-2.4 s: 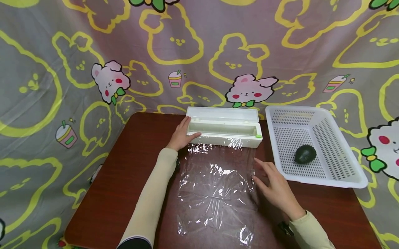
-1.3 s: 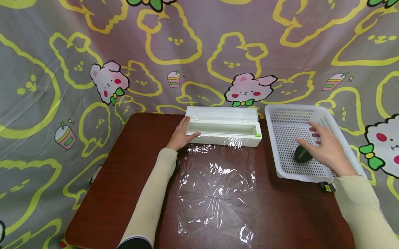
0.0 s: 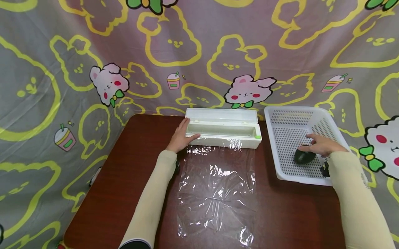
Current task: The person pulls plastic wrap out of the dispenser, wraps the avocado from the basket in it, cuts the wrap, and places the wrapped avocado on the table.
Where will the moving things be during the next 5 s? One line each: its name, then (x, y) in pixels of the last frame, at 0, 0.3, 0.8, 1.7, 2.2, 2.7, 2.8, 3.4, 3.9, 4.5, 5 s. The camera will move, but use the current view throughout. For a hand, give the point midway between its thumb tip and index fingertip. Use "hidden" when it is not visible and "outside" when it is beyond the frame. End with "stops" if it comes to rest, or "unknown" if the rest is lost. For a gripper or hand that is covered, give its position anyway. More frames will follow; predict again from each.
dark green avocado: (304, 155) (303, 155) (302, 153) (299, 144) (296, 138) (293, 135) (292, 135) (279, 138) (265, 142) (251, 153) (239, 164)
right hand: (305, 143) (301, 148) (298, 150) (295, 140) (292, 134) (290, 131) (289, 131) (276, 134) (263, 139) (248, 153) (233, 165)

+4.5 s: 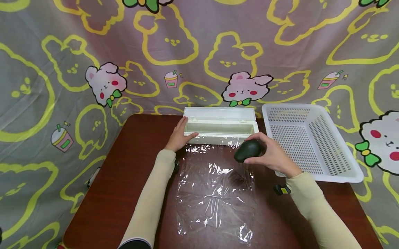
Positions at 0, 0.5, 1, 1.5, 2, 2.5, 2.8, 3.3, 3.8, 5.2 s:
dark green avocado: (248, 151) (237, 162) (228, 169) (220, 178) (218, 184) (215, 191) (215, 193) (215, 192) (216, 191) (214, 184)
right hand: (246, 151) (231, 163) (223, 169) (216, 180) (215, 188) (213, 195) (212, 198) (212, 195) (214, 192) (220, 186)

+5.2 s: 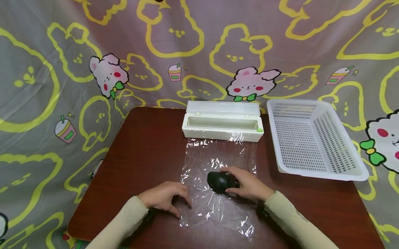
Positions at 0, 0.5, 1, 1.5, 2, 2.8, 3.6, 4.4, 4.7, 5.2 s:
dark green avocado: (219, 182) (221, 176) (221, 176) (221, 176) (221, 176) (221, 176) (221, 176) (222, 169) stops
clear plastic wrap sheet: (218, 187) (218, 187) (219, 185) (219, 181) (220, 172) (220, 163) stops
left hand: (185, 213) (182, 215) (181, 223) (182, 214) (181, 197) (185, 161) (186, 160) (188, 164) (186, 164) (208, 172)
right hand: (223, 182) (248, 221) (249, 230) (247, 221) (251, 202) (248, 164) (244, 166) (224, 171) (221, 172) (221, 173)

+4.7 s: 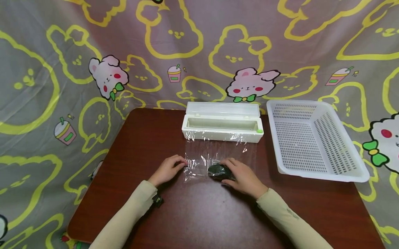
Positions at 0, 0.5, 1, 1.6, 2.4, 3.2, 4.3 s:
dark green avocado: (221, 172) (220, 173) (221, 173) (222, 173) (221, 170) (222, 166) (222, 163)
clear plastic wrap sheet: (219, 163) (219, 163) (220, 162) (220, 161) (221, 160) (221, 157) (222, 154)
left hand: (186, 165) (208, 173) (218, 173) (219, 172) (220, 171) (220, 166) (220, 162)
right hand: (220, 173) (221, 174) (223, 175) (223, 173) (223, 171) (223, 167) (224, 163)

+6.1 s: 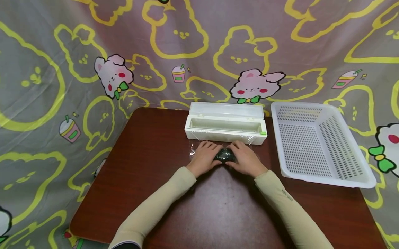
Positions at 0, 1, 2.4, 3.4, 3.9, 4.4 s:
right hand: (226, 155) (225, 151) (227, 145) (256, 130) stops

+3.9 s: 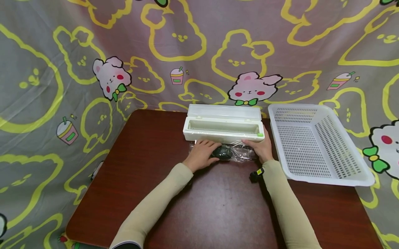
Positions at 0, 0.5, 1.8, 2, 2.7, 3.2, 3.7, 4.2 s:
small green slide cutter: (261, 135) (261, 135) (261, 135) (261, 135) (261, 135) (261, 135) (257, 134) (252, 133)
left hand: (220, 152) (222, 153) (225, 154) (228, 151) (248, 134) (250, 135) (248, 136) (246, 136)

